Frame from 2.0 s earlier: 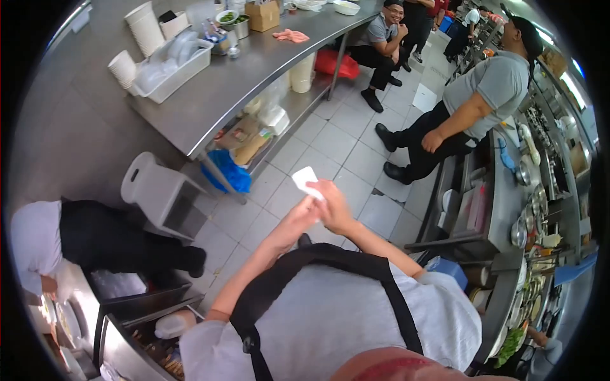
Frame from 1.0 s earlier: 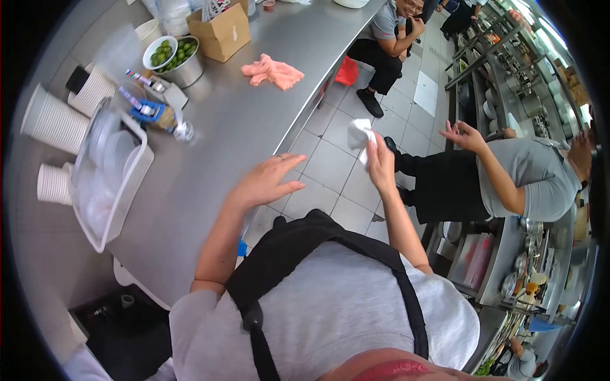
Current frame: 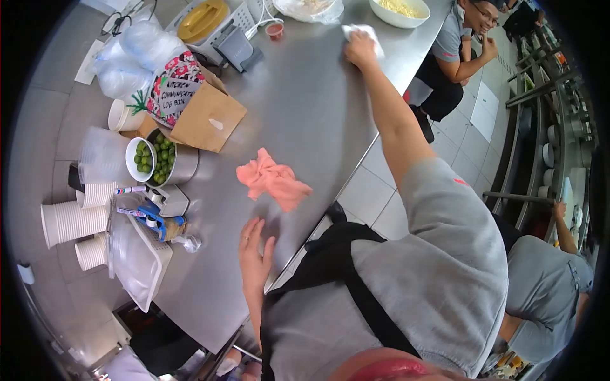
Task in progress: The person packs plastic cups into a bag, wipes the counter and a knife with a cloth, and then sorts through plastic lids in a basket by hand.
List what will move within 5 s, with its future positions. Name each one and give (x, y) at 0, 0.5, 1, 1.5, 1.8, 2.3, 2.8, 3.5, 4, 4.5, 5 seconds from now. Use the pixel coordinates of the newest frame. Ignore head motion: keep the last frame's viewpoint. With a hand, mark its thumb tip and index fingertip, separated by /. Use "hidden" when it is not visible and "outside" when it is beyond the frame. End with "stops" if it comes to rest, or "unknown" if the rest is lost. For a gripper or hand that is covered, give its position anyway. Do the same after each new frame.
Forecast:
white paper towel: (363, 40) (320, 94) (283, 130) (292, 175) (273, 193) (186, 266) (201, 335) (194, 203) (242, 274) outside outside
pink cloth: (274, 181) (277, 179) (237, 228) (207, 193) stops
left hand: (275, 236)/(266, 219) (289, 185)/(272, 159) (236, 239)/(222, 223) (218, 221)/(204, 206) (220, 286)/(216, 278) (208, 333)/(203, 330) (200, 350)/(198, 348) (234, 304)/(230, 297) (244, 320)/(234, 313) (282, 380)/(276, 375) outside/(377, 380)
right hand: (345, 45)/(346, 34) (330, 105)/(316, 95) (273, 148)/(265, 135) (308, 189)/(292, 182) (290, 207)/(271, 199) (189, 275)/(181, 273) (213, 346)/(210, 345) (204, 206)/(192, 206) (249, 275)/(244, 278) outside (258, 367)/(251, 367)

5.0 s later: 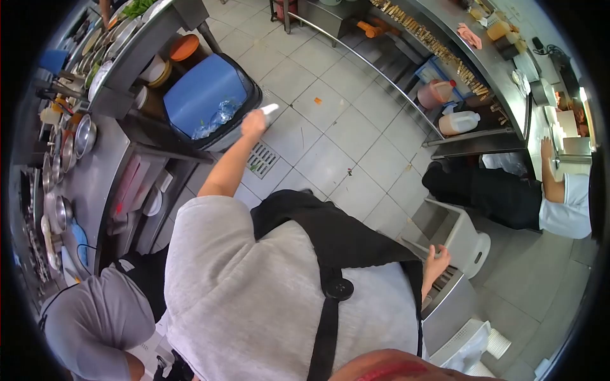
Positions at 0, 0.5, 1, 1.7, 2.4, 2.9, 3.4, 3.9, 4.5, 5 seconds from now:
white paper towel: (269, 110) (223, 106) hidden hidden hidden hidden hidden hidden hidden hidden
left hand: (260, 109)/(259, 113) (222, 106)/(222, 105) (232, 121)/(230, 121) (355, 135)/(361, 137) (387, 87)/(398, 88) (467, 59)/(476, 62) (493, 88)/(505, 81) (494, 86)/(500, 77) (498, 87)/(505, 77) (499, 78)/(500, 68)
right hand: (433, 244)/(441, 244) (366, 223)/(376, 220) (341, 231)/(350, 232) (323, 257)/(323, 260) (403, 186)/(401, 190) (446, 136)/(446, 139) (466, 284)/(463, 298) stops

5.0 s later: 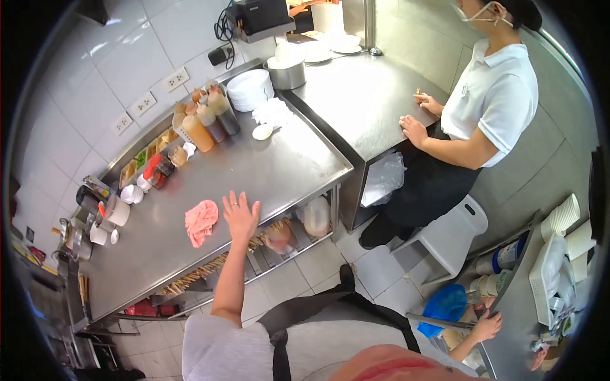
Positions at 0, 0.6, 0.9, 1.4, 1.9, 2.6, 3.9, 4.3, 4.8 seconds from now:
left hand: (257, 202)/(242, 190) (313, 195)/(298, 173) (313, 196)/(296, 175) (306, 188)/(296, 175) (304, 186)/(292, 174) (302, 185)/(291, 175) (302, 186)/(289, 173) (325, 189)/(314, 166) (329, 187)/(316, 164)

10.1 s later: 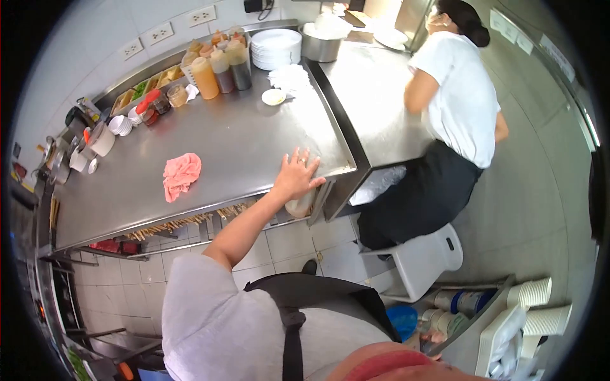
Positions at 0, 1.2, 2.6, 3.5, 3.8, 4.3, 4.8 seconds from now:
left hand: (322, 176)/(315, 154) (324, 179)/(315, 151) (349, 172)/(331, 145) (346, 174)/(331, 144) (339, 166)/(325, 147) (283, 144)/(278, 143) (320, 199)/(341, 190)
right hand: (440, 353)/(439, 361) (456, 334)/(455, 339) (453, 354)/(451, 358) (455, 351)/(453, 358) (459, 344)/(456, 353) (439, 338)/(442, 344) (274, 332)/(274, 337)

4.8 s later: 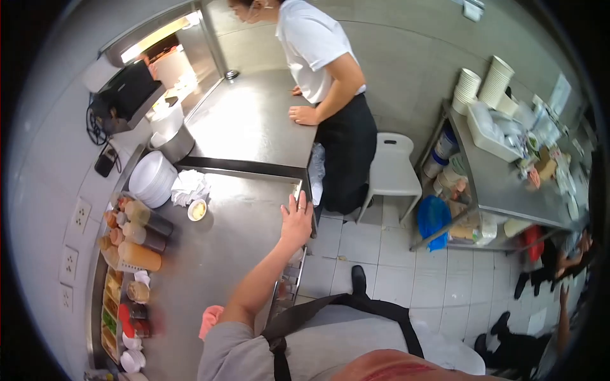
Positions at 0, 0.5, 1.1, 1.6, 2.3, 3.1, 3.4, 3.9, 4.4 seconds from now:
black plastic-covered log book: hidden hidden hidden hidden (492, 115) (492, 115) (493, 116) (510, 100) (482, 201)
left hand: (308, 223)/(311, 202) (302, 210)/(306, 199) (359, 221)/(348, 210) (463, 209)/(462, 194) (518, 197)/(519, 194) (518, 185)/(516, 184) (518, 186)/(517, 185) (520, 134)/(513, 122) (501, 184)/(494, 172)
right hand: (396, 319)/(401, 322) (407, 314)/(407, 315) (429, 374)/(425, 377) (470, 325)/(468, 328) (518, 281)/(518, 282) (533, 160)/(535, 162) (521, 122)/(520, 117) (538, 117)/(536, 110) (525, 136)/(523, 129)

